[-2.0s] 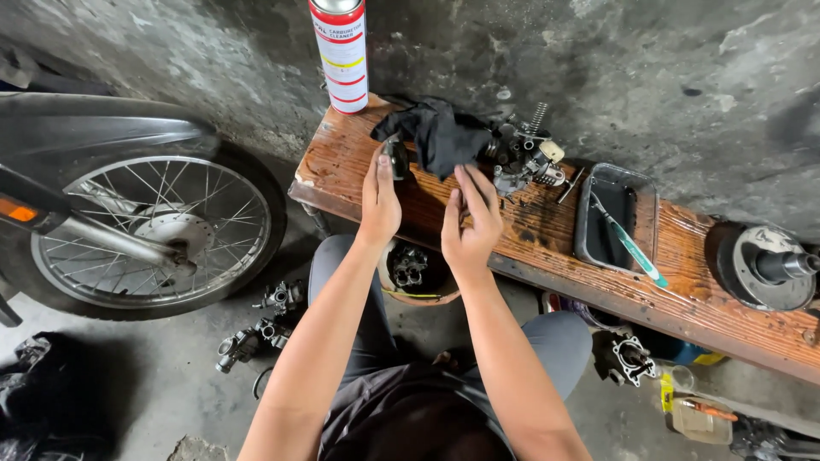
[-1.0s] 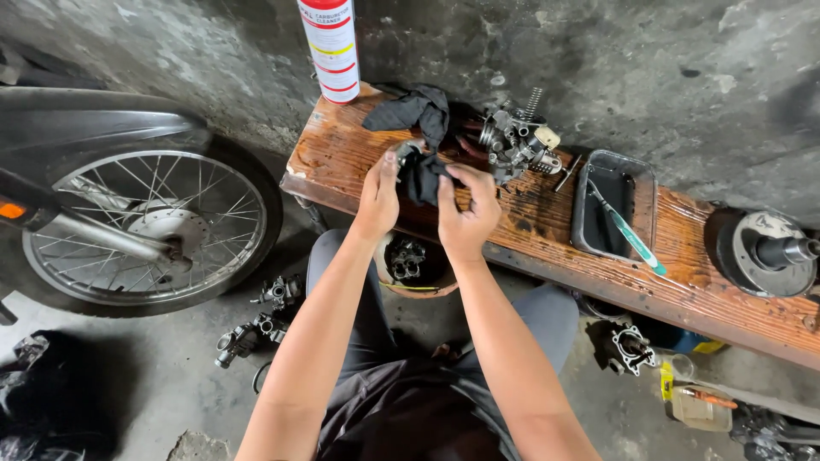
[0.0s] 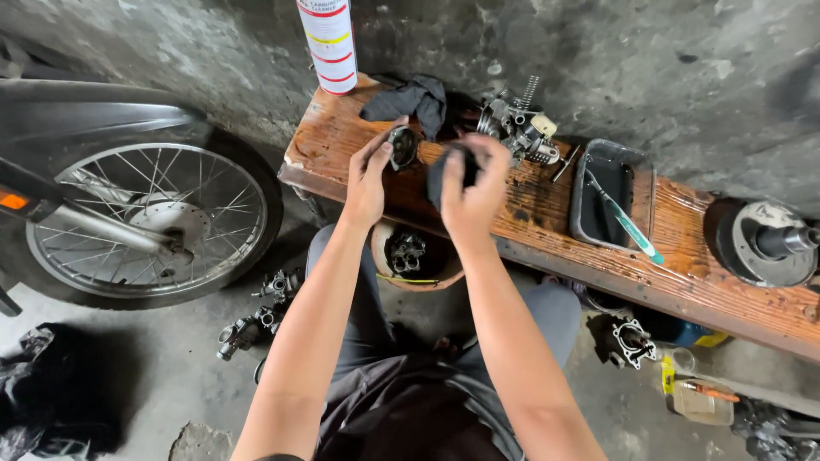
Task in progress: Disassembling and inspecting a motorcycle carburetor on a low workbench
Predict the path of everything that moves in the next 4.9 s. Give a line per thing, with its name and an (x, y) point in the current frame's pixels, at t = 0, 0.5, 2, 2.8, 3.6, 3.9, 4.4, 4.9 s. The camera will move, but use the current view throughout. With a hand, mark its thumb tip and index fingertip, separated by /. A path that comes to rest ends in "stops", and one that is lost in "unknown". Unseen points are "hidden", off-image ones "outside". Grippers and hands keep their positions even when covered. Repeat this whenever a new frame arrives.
round metal carburetor cap: (401, 147) (409, 147) (402, 169) (407, 160) (407, 168) stops
black rag: (448, 174) (418, 172) (421, 183) stops
left hand: (386, 141)/(401, 120) (399, 147)/(414, 125) (405, 142)/(423, 144) (406, 147)/(424, 139) (425, 141)/(414, 153) (406, 157)/(402, 150) (411, 145)/(422, 143) (423, 138)/(425, 143)
right hand: (457, 150)/(468, 136) (415, 160)/(415, 151) (414, 166)/(414, 162) (418, 164)/(416, 164) (417, 167)/(415, 163) (423, 165)/(417, 160) stops

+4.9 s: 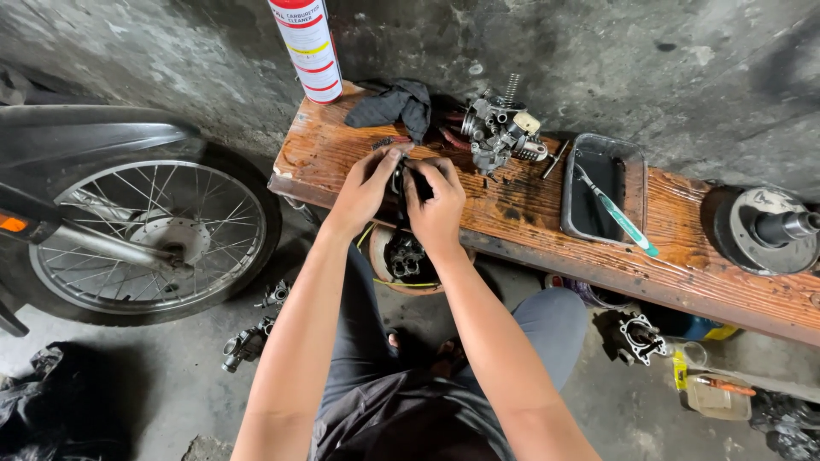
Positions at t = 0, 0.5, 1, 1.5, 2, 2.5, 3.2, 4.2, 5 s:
round metal carburetor cap: (396, 174) (385, 159) (379, 164) (394, 172) (392, 169) (389, 167) (390, 162) (387, 169) (396, 167)
black rag: (415, 188) (409, 190) (404, 191) (409, 192) (403, 196) (400, 196) (396, 199) (406, 190) (411, 189)
left hand: (408, 144)/(412, 148) (401, 158)/(400, 152) (392, 160)/(380, 145) (392, 179)/(403, 154) (378, 178)/(390, 155) (378, 174)/(386, 150) (374, 175)/(384, 155) (393, 183)/(391, 157) (398, 187)/(382, 164)
right hand: (410, 167)/(406, 164) (411, 166)/(408, 162) (413, 167)/(410, 162) (416, 164)/(407, 156) (416, 163)/(411, 159) (412, 160)/(405, 154) (387, 175)/(385, 169) (408, 161)/(402, 156) (420, 160)/(412, 153)

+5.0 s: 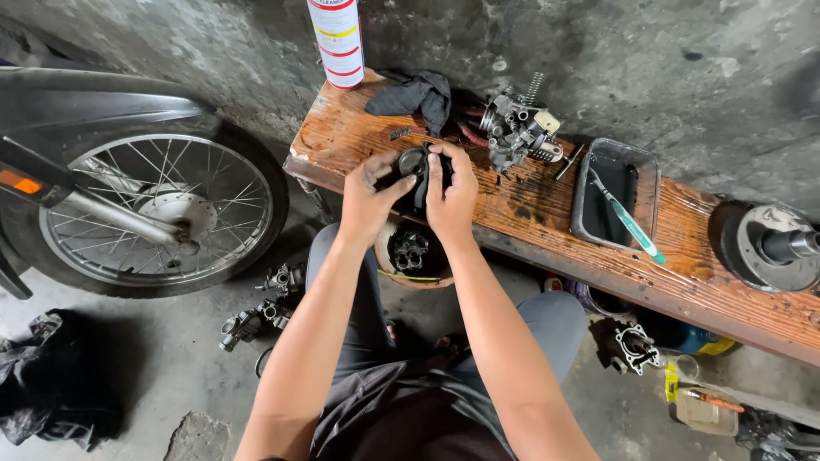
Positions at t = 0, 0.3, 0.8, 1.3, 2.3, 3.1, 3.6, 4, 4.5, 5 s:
round metal carburetor cap: (411, 161) (405, 159) (412, 160) (407, 167) (414, 152) (406, 154) (407, 156) (419, 152) (461, 152) (484, 182)
black rag: (427, 184) (416, 187) (419, 187) (424, 189) (416, 191) (411, 192) (415, 191) (417, 189) (404, 174) (392, 153)
left hand: (413, 182)/(398, 158) (410, 170)/(406, 148) (415, 171)/(405, 156) (418, 180)/(414, 156) (402, 159)/(411, 148) (396, 154)/(399, 146) (393, 152)/(390, 143) (396, 164)/(394, 136) (382, 162)/(382, 144) (374, 129)/(397, 123)
right hand: (438, 156)/(431, 148) (433, 157)/(425, 149) (438, 156)/(429, 150) (433, 159)/(425, 155) (415, 166)/(416, 161) (414, 169)/(415, 167) (428, 164)/(424, 149) (405, 172)/(429, 137) (474, 153)/(463, 135) (491, 186)/(491, 168)

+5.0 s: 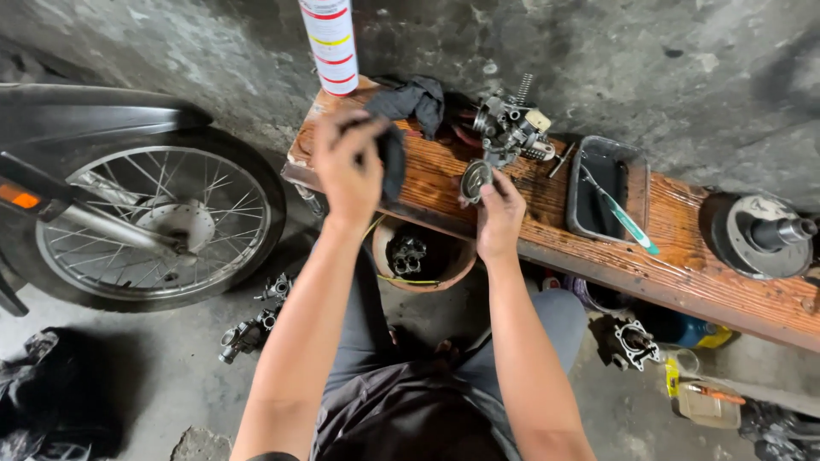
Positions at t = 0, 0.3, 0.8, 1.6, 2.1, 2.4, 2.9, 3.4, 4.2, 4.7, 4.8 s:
round metal carburetor cap: (475, 181) (476, 189) (499, 198) (514, 210) (522, 156) (500, 136) (480, 141) (477, 144) (480, 152) stops
black rag: (383, 154) (356, 136) (348, 144) stops
carburetor body with spring: (511, 128) (511, 128) (511, 128) (505, 129) (470, 151) (464, 148) (461, 149) (459, 151) (464, 158) stops
left hand: (365, 131)/(388, 124) (368, 134)/(376, 117) (512, 155)/(480, 91) (525, 169)/(488, 89) (492, 190)/(452, 107) (489, 189)/(451, 110) (487, 193)/(453, 116) (482, 192)/(453, 120) (484, 199)/(466, 133) (485, 203)/(459, 130) (486, 203)/(459, 130)
right hand: (483, 185)/(482, 167) (483, 195)/(482, 172) (527, 201)/(499, 183) (545, 216)/(519, 194) (495, 177)/(540, 135) (490, 159)/(511, 107) (471, 156)/(484, 112) (457, 156)/(494, 133) (463, 168)/(489, 134) (462, 165)/(497, 144) (461, 166)/(497, 146)

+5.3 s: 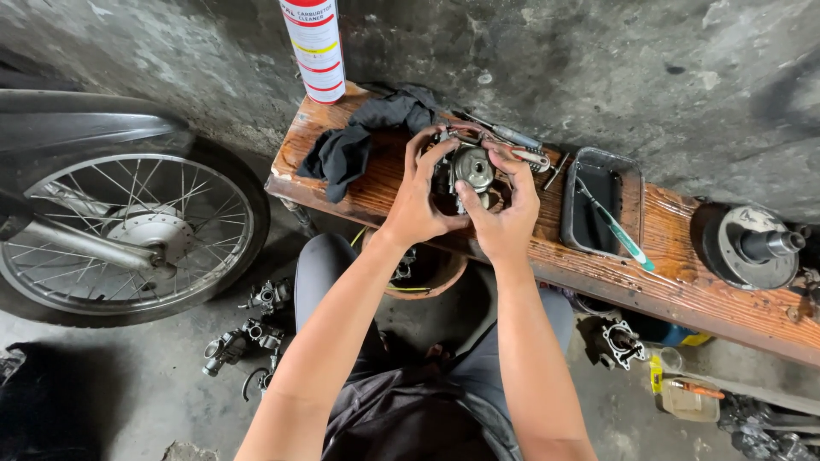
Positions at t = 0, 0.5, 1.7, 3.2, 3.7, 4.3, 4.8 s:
round metal carburetor cap: (474, 168) (472, 166) (476, 160) (460, 163) stops
carburetor body with spring: (459, 173) (459, 172) (476, 168) (465, 171) stops
small screw: hidden hidden hidden hidden (513, 188) (500, 166) (490, 153)
left hand: (481, 212)/(458, 141) (478, 210)/(461, 144) (483, 161)/(479, 138) (481, 184)/(456, 141) (478, 180)/(453, 139) (478, 180)/(452, 140) (472, 184)/(452, 139)
right hand: (454, 182)/(490, 159) (462, 182)/(486, 155) (470, 181)/(515, 134) (455, 192)/(487, 148) (512, 212)/(506, 200) (499, 182)/(498, 178) (497, 154)/(489, 139)

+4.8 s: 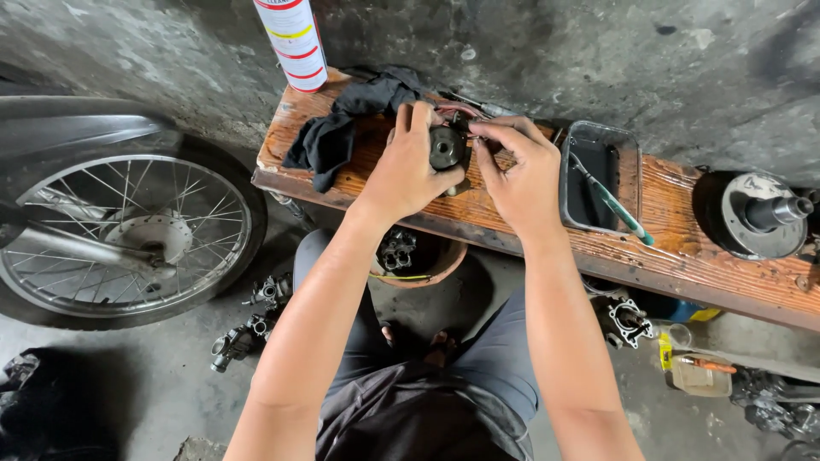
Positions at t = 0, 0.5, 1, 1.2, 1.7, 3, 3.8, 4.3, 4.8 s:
red and white screwdriver: (509, 131) (509, 131) (509, 131) (509, 131) (509, 131) (573, 94) (561, 93) (538, 92) (530, 90)
right hand: (481, 136)/(471, 121) (471, 140)/(462, 117) (470, 141)/(463, 114) (471, 141)/(466, 132) (481, 131)/(481, 106) (619, 69)/(613, 54) (597, 68)/(596, 59) (550, 69)/(574, 49) (544, 66)/(566, 42)

